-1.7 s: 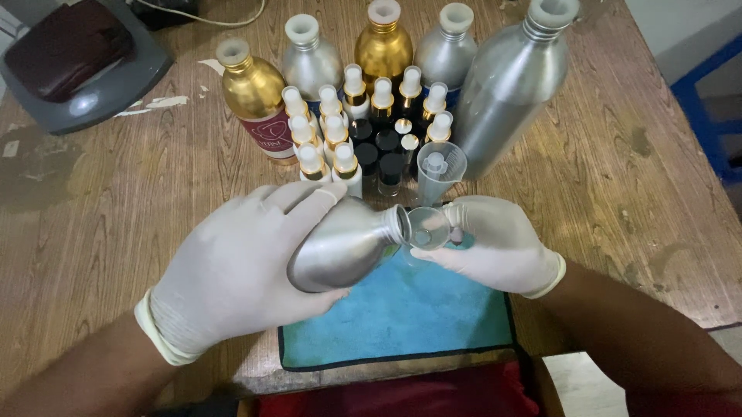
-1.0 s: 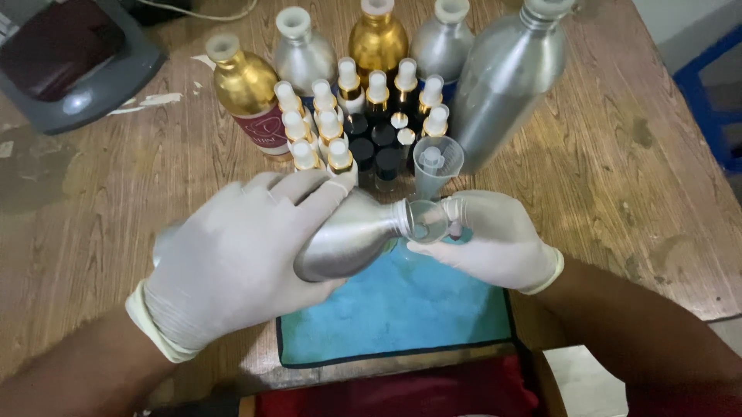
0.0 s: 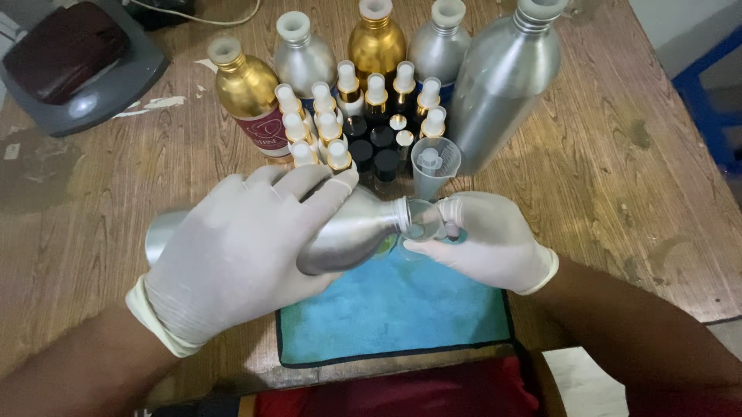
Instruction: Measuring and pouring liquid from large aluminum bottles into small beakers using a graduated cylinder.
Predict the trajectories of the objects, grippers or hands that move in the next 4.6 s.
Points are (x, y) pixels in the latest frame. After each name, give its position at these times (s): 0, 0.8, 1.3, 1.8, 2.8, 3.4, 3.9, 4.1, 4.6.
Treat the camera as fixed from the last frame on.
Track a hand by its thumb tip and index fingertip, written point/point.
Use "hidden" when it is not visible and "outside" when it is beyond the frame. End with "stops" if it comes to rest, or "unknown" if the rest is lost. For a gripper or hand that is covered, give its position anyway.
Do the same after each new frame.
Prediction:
large silver aluminum bottle: (290, 236) (288, 230) (288, 231) (292, 232) (270, 239) (277, 238) stops
small clear graduated cylinder: (434, 225) (433, 224) (434, 223) (435, 224) (413, 226) (404, 224) (405, 227) (412, 225) (420, 224)
left hand: (334, 273)/(346, 179) (335, 266)/(354, 179) (327, 271)/(351, 178) (341, 270)/(352, 180) (308, 299)/(240, 171) (305, 294)/(253, 174) stops
right hand: (412, 249)/(414, 225) (413, 247)/(413, 224) (412, 248)/(417, 226) (412, 248)/(420, 224) (406, 237)/(401, 213) (409, 237)/(405, 208) (404, 239)/(402, 208) (400, 243)/(399, 217) (412, 241)/(415, 223)

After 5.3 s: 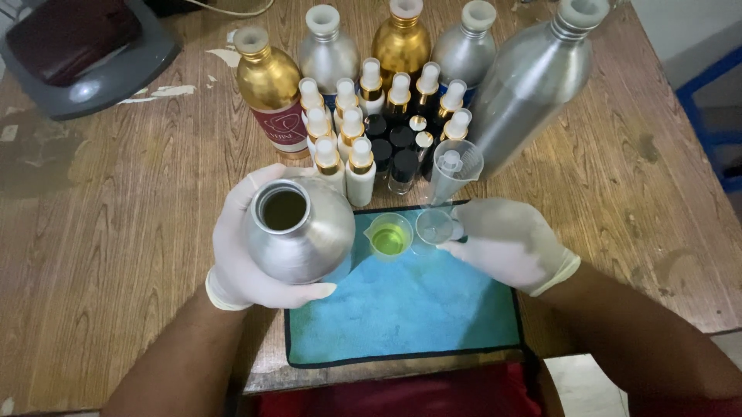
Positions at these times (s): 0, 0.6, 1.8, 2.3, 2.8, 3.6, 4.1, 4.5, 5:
white plastic bottle cap: hidden (504, 275) (275, 199) (276, 201) stops
left hand: (327, 294)/(277, 171) (328, 295)/(286, 170) (322, 295)/(315, 184) (326, 290)/(321, 172) (321, 295)/(316, 157) (315, 302)/(300, 191) (316, 301)/(320, 206) (319, 299)/(309, 202) (321, 295)/(289, 163)
right hand: (443, 244)/(461, 237) (505, 298)/(495, 270) (278, 232)/(253, 132) (267, 243)/(238, 136) (264, 248)/(243, 141) (297, 212)/(250, 127) (316, 216)/(261, 128) (289, 232)/(258, 130) (291, 226)/(250, 158)

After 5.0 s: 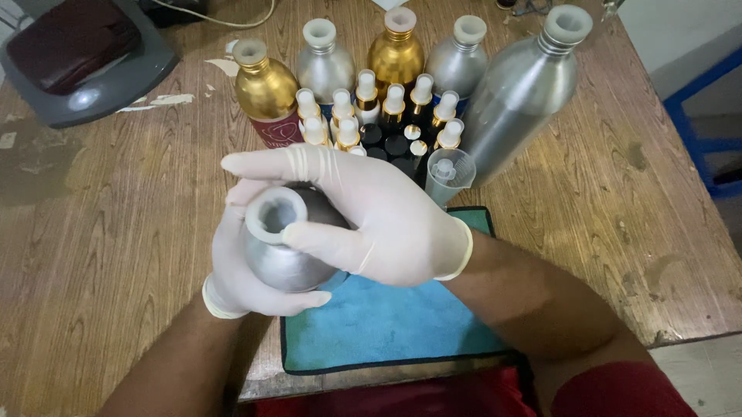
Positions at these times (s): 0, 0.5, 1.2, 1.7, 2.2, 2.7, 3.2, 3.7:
large silver aluminum bottle: (294, 249) (294, 249) (293, 248) (292, 249) (292, 249) (215, 210) (223, 144) (236, 142)
white plastic bottle cap: (276, 214) (276, 216) (276, 213) (274, 215) (273, 215) (131, 155) (155, 66) (177, 69)
left hand: (319, 301)/(288, 173) (312, 305)/(301, 239) (316, 306)/(308, 218) (311, 308)/(312, 211) (317, 301)/(301, 185) (254, 239)/(168, 148) (261, 167)/(158, 96) (279, 152)/(174, 97)
right hand: (290, 233)/(251, 169) (291, 228)/(251, 158) (292, 219)/(251, 163) (295, 228)/(259, 196) (287, 233)/(277, 220) (575, 114)/(504, 23) (567, 93)/(613, 31) (499, 127)/(573, 57)

